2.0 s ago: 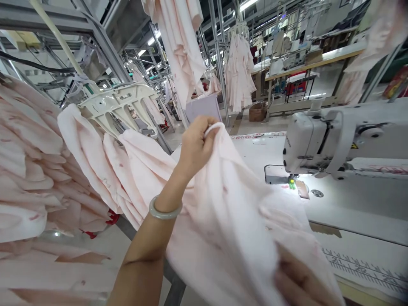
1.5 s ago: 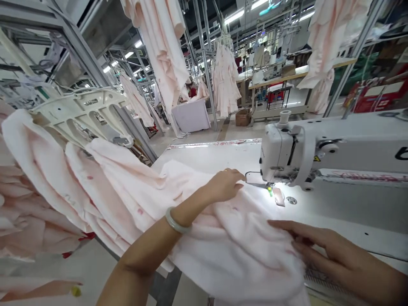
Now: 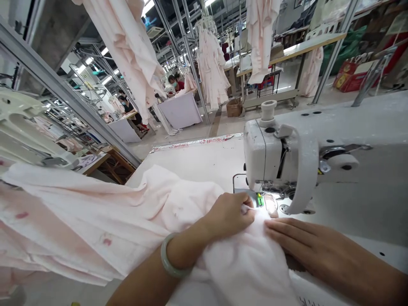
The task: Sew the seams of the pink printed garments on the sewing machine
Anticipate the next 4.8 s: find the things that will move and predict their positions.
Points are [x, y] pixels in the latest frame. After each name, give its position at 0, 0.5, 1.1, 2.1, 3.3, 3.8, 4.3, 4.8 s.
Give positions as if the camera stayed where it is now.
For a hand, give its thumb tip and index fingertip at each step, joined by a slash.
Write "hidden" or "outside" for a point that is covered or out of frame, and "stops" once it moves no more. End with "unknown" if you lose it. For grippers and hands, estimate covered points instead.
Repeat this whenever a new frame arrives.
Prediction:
pale pink printed garment: [171, 217] [172, 218] [173, 219] [173, 216] [172, 228] [172, 220] [169, 222] [168, 220]
left hand: [252, 212]/[252, 214] [256, 213]/[254, 211] [251, 208]/[250, 204] [248, 202]/[250, 202] [267, 264]/[278, 261] [264, 231]/[267, 228] [267, 265]/[269, 229] [244, 213]/[248, 209]
right hand: [292, 240]/[262, 232] [277, 240]/[259, 226] [278, 233]/[262, 225] [281, 226]/[260, 211] unknown

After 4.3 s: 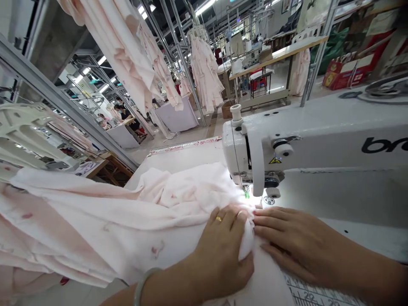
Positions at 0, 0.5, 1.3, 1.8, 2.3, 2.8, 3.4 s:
left hand: [250, 250]/[252, 218] [231, 205]/[235, 201] [241, 206]/[244, 205] [246, 223]/[252, 225] [250, 222]/[247, 231] [249, 240]/[262, 235] [250, 240]/[255, 220]
right hand: [265, 238]/[253, 236] [258, 219]/[249, 210] [269, 235]/[262, 238] [268, 248]/[259, 253] [266, 247]/[265, 260] [271, 252]/[268, 267] [262, 223]/[248, 218]

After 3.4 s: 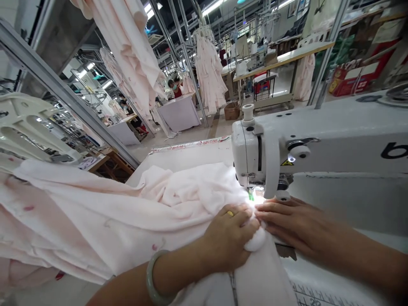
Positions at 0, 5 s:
left hand: [253, 243]/[259, 223] [254, 224]/[256, 232]

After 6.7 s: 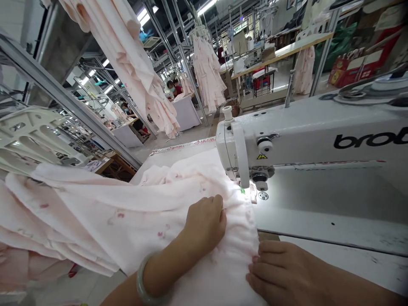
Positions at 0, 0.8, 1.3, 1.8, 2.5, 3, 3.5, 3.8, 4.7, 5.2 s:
pale pink printed garment: [167, 208] [170, 204] [170, 203] [171, 199] [171, 194] [169, 197] [167, 190] stops
left hand: [215, 210]/[219, 213] [235, 203]/[245, 202] [247, 228]/[253, 217] [242, 206]/[246, 203] [234, 189]/[235, 193] [247, 227]/[244, 211] [230, 187]/[219, 198] [245, 213]/[233, 209] [242, 217]/[244, 214] [238, 216]/[245, 214]
right hand: [258, 281]/[254, 292] [251, 255]/[246, 268] [262, 255]/[242, 261] [252, 226]/[243, 238] [251, 205]/[242, 215] [254, 203]/[247, 207] [253, 213]/[246, 219] [254, 226]/[250, 236] [255, 231]/[263, 244] [254, 217]/[245, 212]

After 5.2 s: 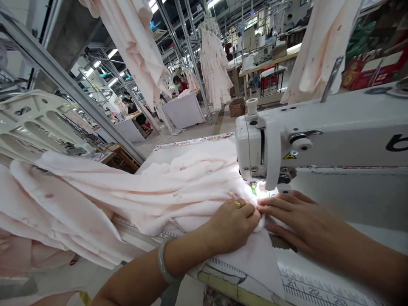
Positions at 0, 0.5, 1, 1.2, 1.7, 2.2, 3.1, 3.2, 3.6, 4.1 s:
left hand: [249, 217]/[256, 215] [244, 208]/[255, 208] [249, 210]/[255, 209] [248, 210]/[254, 207] [243, 202]/[246, 202] [244, 237]/[245, 229] [255, 225]/[255, 224] [253, 215]/[254, 215] [251, 211]/[258, 204] [255, 214]/[253, 218]
right hand: [268, 219]/[258, 213] [271, 210]/[270, 217] [272, 211]/[260, 210] [271, 213]/[255, 202] [270, 232]/[252, 222] [277, 269]/[254, 265] [272, 287]/[247, 258] [270, 286]/[243, 241] [270, 223]/[263, 226] [267, 225]/[268, 235]

